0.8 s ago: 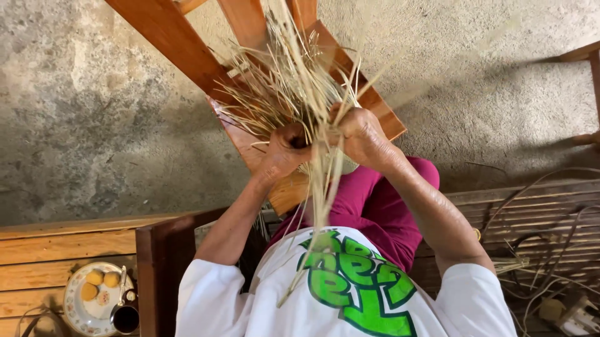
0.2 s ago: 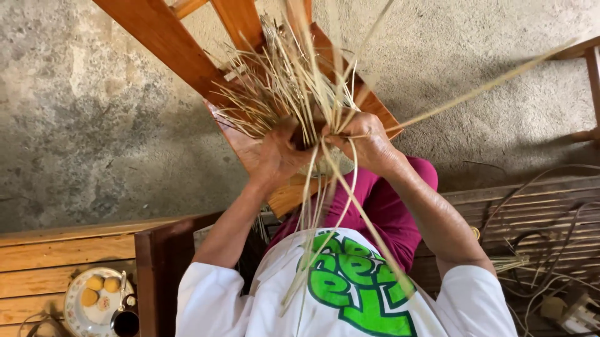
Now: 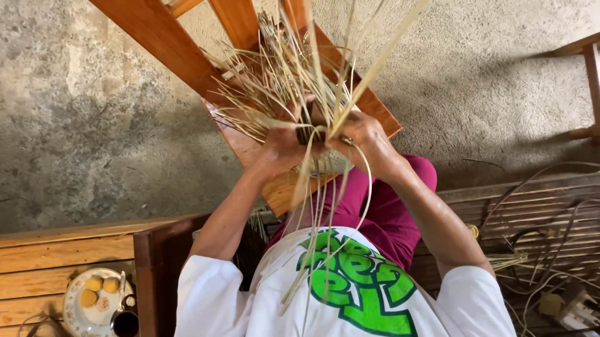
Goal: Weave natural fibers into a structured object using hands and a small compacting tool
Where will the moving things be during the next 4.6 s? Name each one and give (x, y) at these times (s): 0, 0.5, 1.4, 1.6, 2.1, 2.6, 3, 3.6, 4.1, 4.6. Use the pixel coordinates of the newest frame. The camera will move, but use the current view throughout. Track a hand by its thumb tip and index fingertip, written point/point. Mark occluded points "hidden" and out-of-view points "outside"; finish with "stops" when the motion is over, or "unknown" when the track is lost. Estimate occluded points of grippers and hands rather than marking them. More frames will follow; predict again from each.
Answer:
partly woven straw basket with loose strands: (315, 145) (317, 144) (325, 141) (324, 140) (323, 141) (325, 141) (326, 140) (330, 135) stops
left hand: (322, 151)/(303, 105) (330, 148)/(304, 96) (337, 146)/(315, 96) (340, 144)/(312, 98) (347, 141)/(314, 96) (344, 136)/(331, 101) (342, 136)/(329, 94) (335, 138)/(327, 106) (338, 141)/(327, 108) (335, 138)/(332, 108)
right hand: (323, 145)/(332, 146) (329, 141)/(331, 135) (320, 117)/(341, 113) (324, 123)/(339, 122) (328, 136)/(336, 126) (336, 140)/(341, 140) (342, 143)/(347, 146) (344, 149)/(348, 145) (343, 133)/(349, 131) (350, 126)/(348, 134)

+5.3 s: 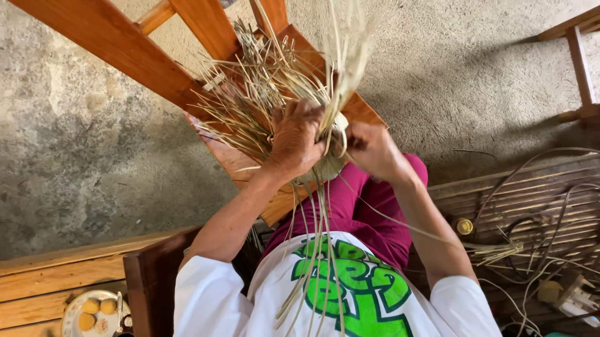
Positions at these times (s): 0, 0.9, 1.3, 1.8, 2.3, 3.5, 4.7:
left hand: (327, 144)/(323, 117) (261, 71)/(260, 71) (259, 93)/(263, 89) (277, 94)/(281, 91) (321, 159)/(330, 152) (345, 184)/(346, 181) (346, 163)/(355, 156)
right hand: (336, 150)/(336, 142) (371, 191)/(373, 190) (358, 145)/(362, 123) (357, 137)/(349, 116) (341, 154)/(337, 139) (337, 152)/(334, 142) (360, 137)/(367, 109)

